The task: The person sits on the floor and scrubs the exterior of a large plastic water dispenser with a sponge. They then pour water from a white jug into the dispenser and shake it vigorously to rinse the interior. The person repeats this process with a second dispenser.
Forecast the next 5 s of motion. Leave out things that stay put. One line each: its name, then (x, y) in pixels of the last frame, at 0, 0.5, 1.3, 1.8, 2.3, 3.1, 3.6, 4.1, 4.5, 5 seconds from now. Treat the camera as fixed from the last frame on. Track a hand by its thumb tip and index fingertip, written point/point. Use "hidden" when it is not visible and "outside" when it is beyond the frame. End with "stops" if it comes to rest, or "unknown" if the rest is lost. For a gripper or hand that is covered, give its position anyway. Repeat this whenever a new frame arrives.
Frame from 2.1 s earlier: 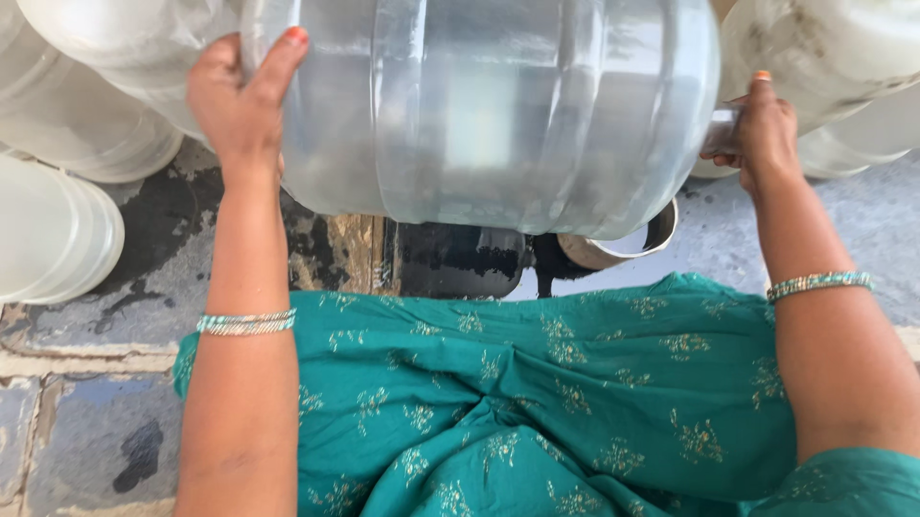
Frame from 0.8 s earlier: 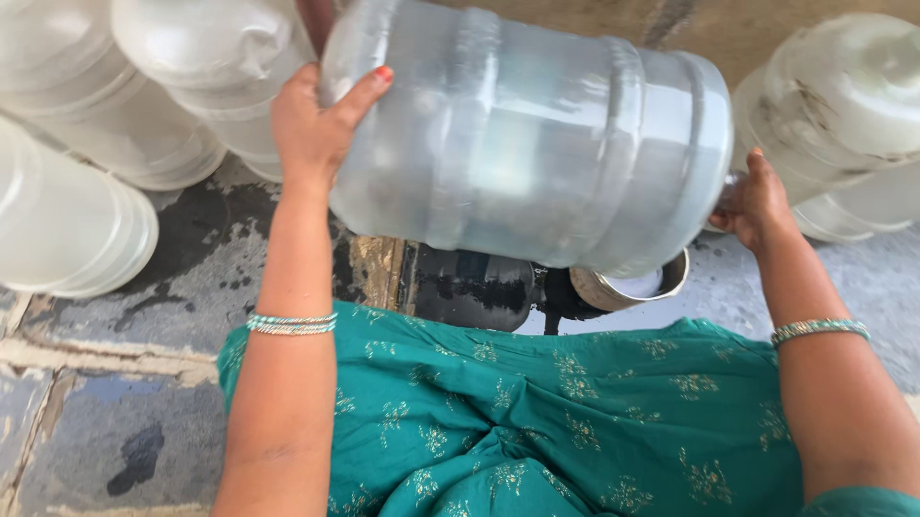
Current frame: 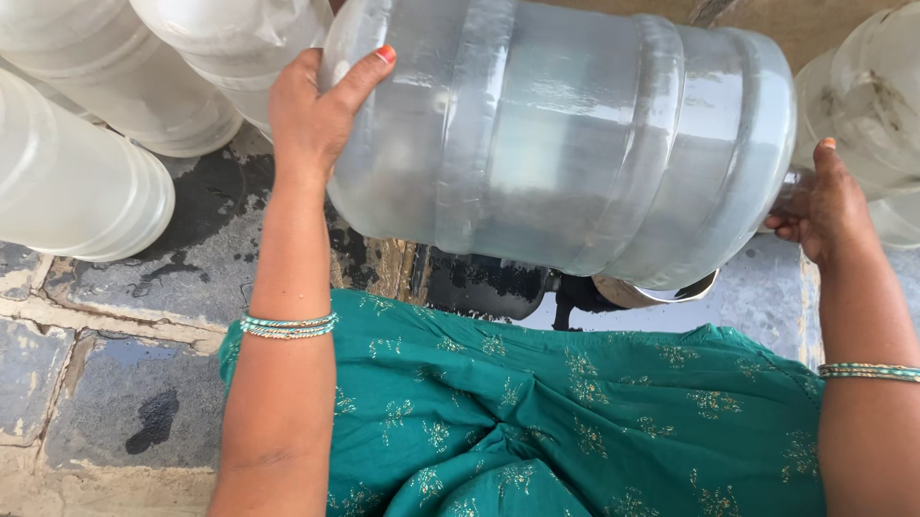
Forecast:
clear water dispenser jug with blue label and tap: (558, 135) (598, 101) (598, 67) (603, 91) (556, 162) (560, 112) (547, 125) (546, 136) (566, 100) (540, 137)
left hand: (386, 62)/(356, 68) (360, 68)/(330, 39) (305, 45)/outside (364, 53)/(365, 3) (398, 86)/(387, 87) (375, 61)/(358, 31) (357, 68)/(346, 43) (361, 71)/(354, 58) (302, 62)/(324, 29) (345, 69)/(348, 64)
right hand: (828, 142)/(779, 173) (900, 127)/(828, 135) outside/(876, 103) outside/(862, 125) (812, 153)/(754, 181) (863, 133)/(795, 160) (815, 137)/(768, 147) (798, 164)/(741, 208) (865, 144)/(801, 160) (821, 145)/(779, 178)

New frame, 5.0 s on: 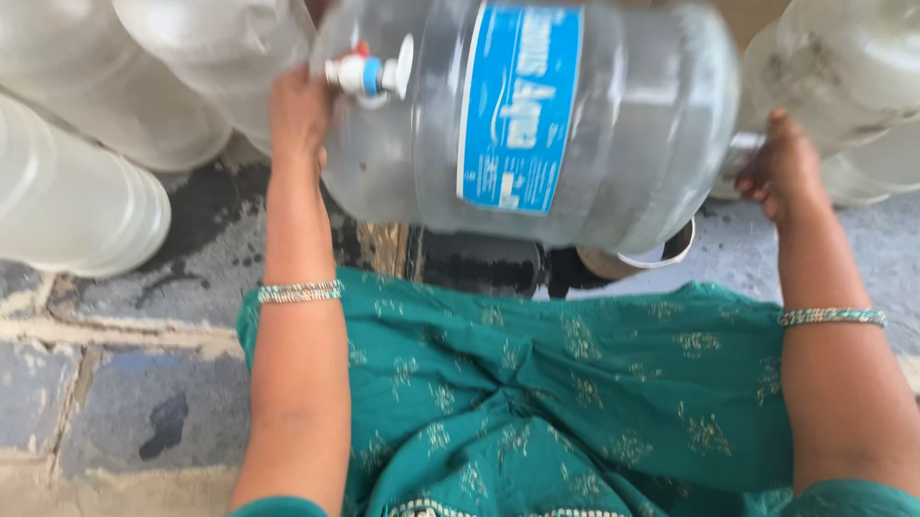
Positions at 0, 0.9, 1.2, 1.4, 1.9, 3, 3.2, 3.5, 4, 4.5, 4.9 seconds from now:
clear water dispenser jug with blue label and tap: (525, 118) (572, 56) (539, 84) (529, 124) (534, 90) (543, 49) (548, 26) (530, 127) (542, 43) (526, 107) (531, 102)
left hand: (341, 64)/(343, 60) (316, 36)/outside (360, 66)/(340, 32) (371, 69)/(361, 64) (369, 56)/(343, 20) (331, 55)/outside (305, 80)/outside (373, 72)/(348, 68) (300, 45)/(294, 8) (348, 67)/(346, 63) (356, 49)/(352, 61)
right hand: (786, 108)/(751, 143) (874, 72)/(839, 78) (811, 96)/(763, 127) (787, 115)/(748, 146) (816, 95)/(774, 127) (860, 77)/(804, 87) (895, 70)/(798, 69) (788, 102)/(726, 156) (831, 84)/(783, 93) (796, 104)/(754, 132) (794, 108)/(757, 133)

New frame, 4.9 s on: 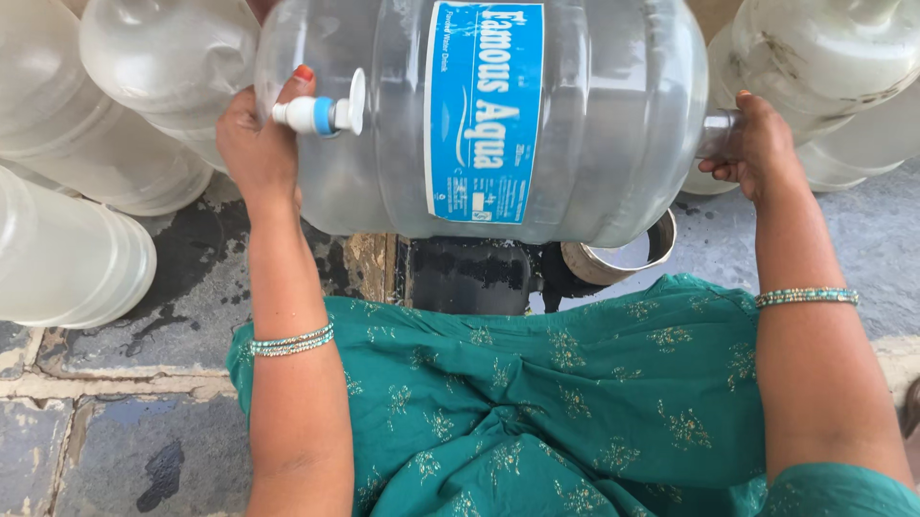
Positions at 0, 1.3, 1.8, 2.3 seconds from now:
clear water dispenser jug with blue label and tap: (486, 112) (500, 130) stops
left hand: (301, 78)/(300, 90) (323, 84)/(313, 102) (319, 93)/(311, 103) (319, 96)/(307, 103)
right hand: (746, 94)/(716, 121) (738, 105)/(720, 129) (733, 108)/(715, 131) (725, 102)/(707, 127)

